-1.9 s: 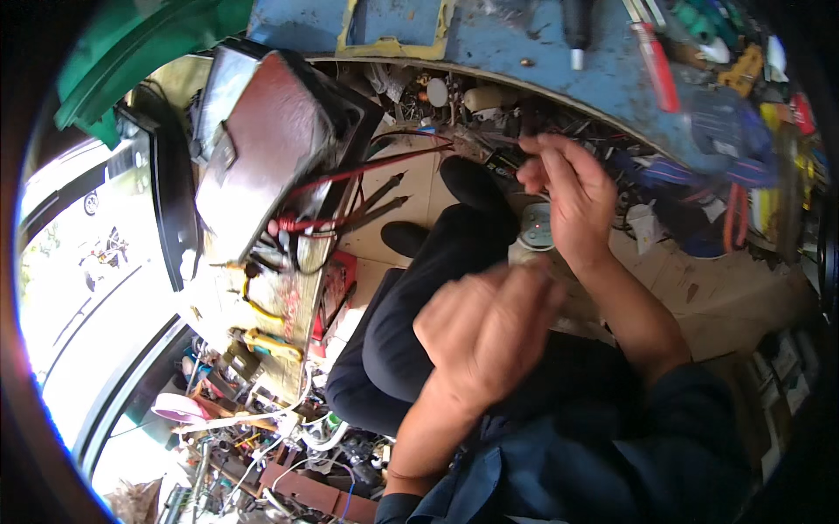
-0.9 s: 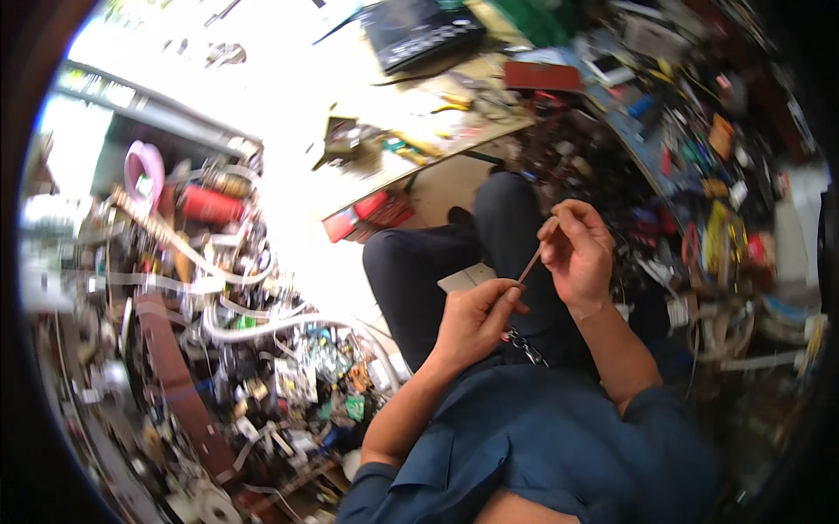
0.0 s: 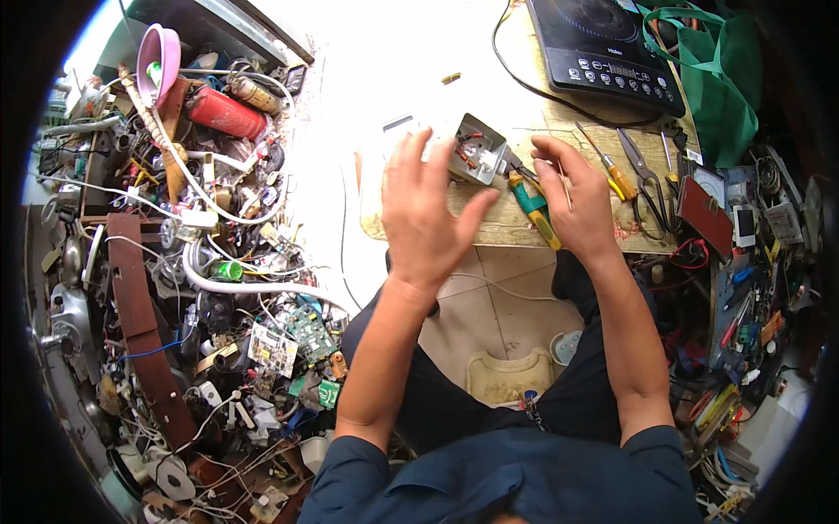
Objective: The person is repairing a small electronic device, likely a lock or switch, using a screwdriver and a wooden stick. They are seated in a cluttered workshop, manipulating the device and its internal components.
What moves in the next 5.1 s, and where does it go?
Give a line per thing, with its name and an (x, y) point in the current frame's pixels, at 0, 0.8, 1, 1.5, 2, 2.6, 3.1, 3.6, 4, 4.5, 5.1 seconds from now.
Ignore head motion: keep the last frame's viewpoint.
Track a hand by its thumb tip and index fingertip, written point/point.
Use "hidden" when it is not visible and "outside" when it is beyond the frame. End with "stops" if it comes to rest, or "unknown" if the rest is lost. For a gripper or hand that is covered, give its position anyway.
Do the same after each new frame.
grey metal magnetron with white connector: (475, 149) (472, 148) (474, 149) (472, 149) (472, 150) (472, 150) (473, 152) (473, 154) (474, 152) (474, 153) (445, 164)
thin copper-coloured stick: (561, 177) (524, 143) (526, 147) (527, 153) (527, 155) (528, 157) (528, 159) (528, 160) (529, 160) (529, 162) (537, 179)
left hand: (484, 189)/(447, 140) (485, 181)/(484, 153) (478, 177)/(485, 155) (471, 178)/(481, 166) (494, 183)/(481, 159) (479, 182)/(475, 159) (483, 183)/(473, 159) (490, 183)/(474, 160) (487, 182)/(474, 162) (485, 175)/(472, 163) (432, 159)/(434, 159)
right hand: (543, 163)/(538, 142) (513, 154)/(504, 131) (514, 156)/(505, 133) (511, 161)/(505, 136) unknown

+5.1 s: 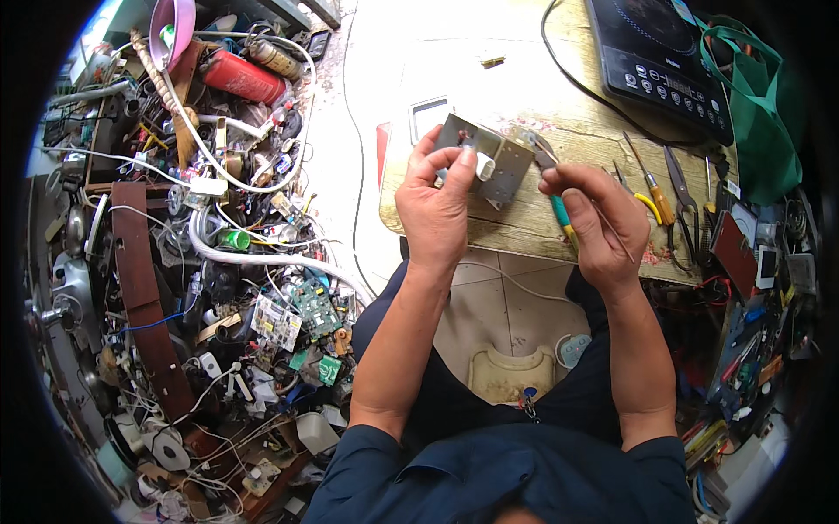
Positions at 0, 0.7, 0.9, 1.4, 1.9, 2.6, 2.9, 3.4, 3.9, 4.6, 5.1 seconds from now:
grey metal magnetron with white connector: (482, 160) (462, 192) (463, 193) (462, 192) (466, 189) (472, 188) (474, 189) (473, 187) (476, 186) (478, 186) (481, 190)
thin copper-coloured stick: (587, 199) (531, 209) (527, 208) (522, 216) (513, 248) (514, 257) (529, 214) (536, 214) (536, 201) (518, 248) (550, 200)
left hand: (469, 155)/(470, 153) (446, 179)/(454, 176) (450, 181)/(455, 177) (451, 180)/(455, 179) (464, 185)/(468, 185) (477, 185)/(476, 184) (485, 186)/(482, 184) stops
right hand: (566, 190)/(557, 165) (488, 200)/(484, 182) (487, 198)/(481, 180) (484, 200)/(482, 183) (495, 217)/(482, 198) (499, 216)/(490, 201) (506, 200)/(493, 186) (507, 203)/(505, 192) (511, 201)/(509, 187) (506, 221)/(498, 200) (521, 194)/(520, 186)

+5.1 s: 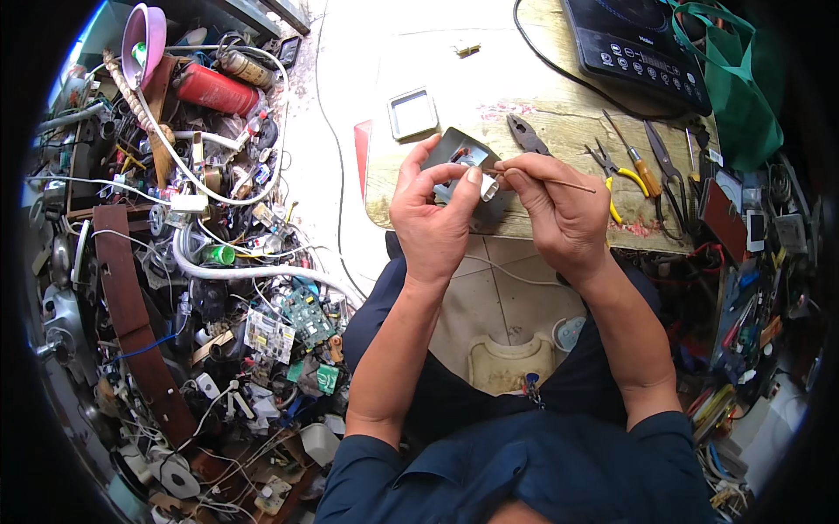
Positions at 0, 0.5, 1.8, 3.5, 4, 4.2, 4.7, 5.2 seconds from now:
grey metal magnetron with white connector: (468, 177) (472, 178) (471, 181) (519, 206) (493, 197) (484, 190) (471, 181) (467, 178)
thin copper-coloured stick: (540, 179) (536, 206) (570, 198) (597, 196) (585, 192) (583, 190) (577, 190) (574, 192)
left hand: (473, 174)/(466, 170) (469, 167)/(464, 166) (462, 174)/(462, 171) (537, 241)/(523, 223) (520, 223)/(496, 192) (512, 217)/(491, 185) (475, 221)/(472, 174) (463, 202)/(464, 161)
right hand: (511, 176)/(509, 168) (516, 202)/(513, 183) (541, 196)/(543, 179) (595, 195)/(580, 174) (583, 192)/(566, 172) (579, 190)/(561, 171) (561, 187)/(546, 169) (557, 189)/(541, 171)

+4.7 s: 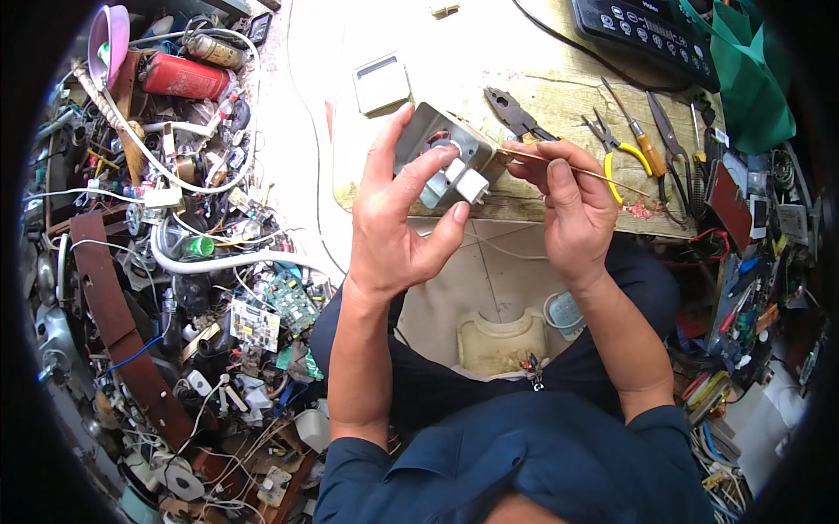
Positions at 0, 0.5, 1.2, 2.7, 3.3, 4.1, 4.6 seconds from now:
thin copper-coloured stick: (574, 169) (571, 171) (554, 183) (531, 217) (493, 234) (542, 191) (540, 203)
left hand: (455, 205)/(450, 151) (441, 183)/(440, 135) (432, 170)/(433, 131) (438, 171)/(442, 135) (443, 174)/(443, 134) (442, 175)/(446, 135) (447, 173)/(450, 132)
right hand: (556, 165)/(538, 143) (552, 167)/(533, 146) (525, 179)/(519, 157) (502, 197)/(504, 173) (489, 195)/(506, 200) (508, 186)/(503, 172) (517, 184)/(523, 189)

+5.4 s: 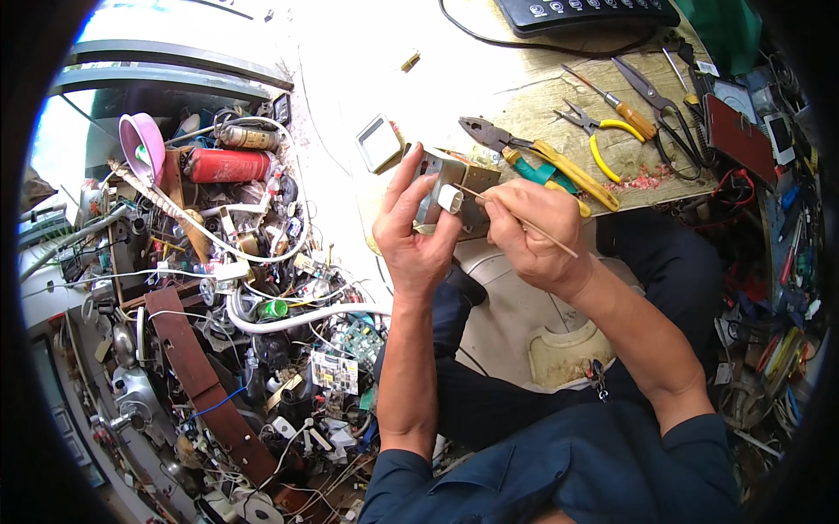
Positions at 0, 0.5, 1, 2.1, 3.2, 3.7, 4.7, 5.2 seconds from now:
grey metal magnetron with white connector: (454, 191) (453, 192) (433, 187) (448, 191) (454, 186) (446, 189) (450, 177) (451, 176)
thin copper-coloured stick: (519, 219) (510, 229) hidden (517, 214) (526, 219) (526, 226) (518, 198) (517, 205)
left hand: (444, 207)/(435, 172) (446, 207)/(435, 174) (445, 208)/(440, 175) (448, 207)/(438, 172) (447, 202)/(438, 167) (438, 200)/(422, 165) (447, 184)/(425, 165) (448, 193)/(427, 158)
right hand: (487, 207)/(489, 209) (472, 217)/(491, 220) (468, 226)/(477, 217) (477, 198)/(485, 204) (487, 208)/(482, 191) (522, 296)/(501, 176) (531, 216)/(510, 182) (525, 219)/(504, 197)

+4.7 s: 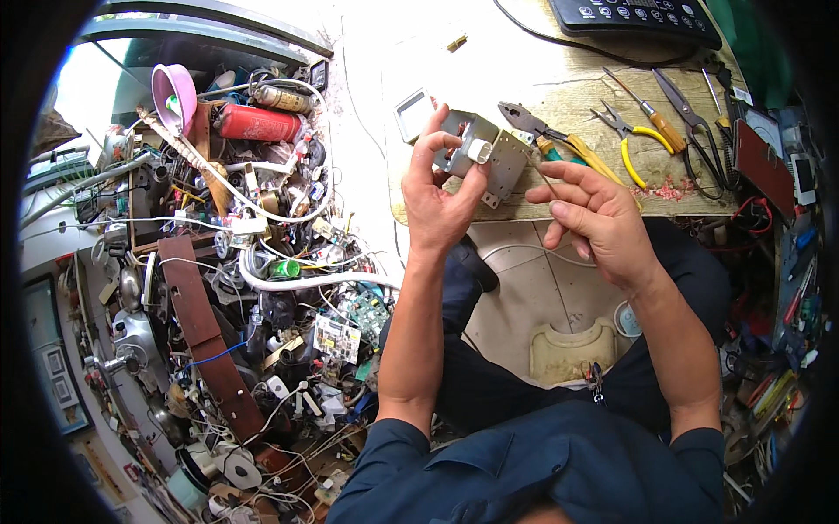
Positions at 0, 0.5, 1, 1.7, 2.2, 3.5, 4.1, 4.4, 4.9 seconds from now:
thin copper-coloured stick: (547, 186) (545, 193) (530, 192) (508, 167) (492, 167) (505, 167) (481, 157) (493, 160) (495, 164)
left hand: (480, 163)/(461, 141) (480, 171)/(464, 134) (479, 175)/(469, 133) (488, 168)/(479, 131) (488, 163)/(479, 127) stops
right hand: (557, 204)/(541, 170) (551, 207)/(534, 184) (546, 201)/(533, 182) (547, 189)/(527, 175) (524, 199)/(524, 197) (537, 187)/(523, 173) (511, 184)/(520, 182) (523, 188)/(523, 185) (537, 182)/(530, 183)

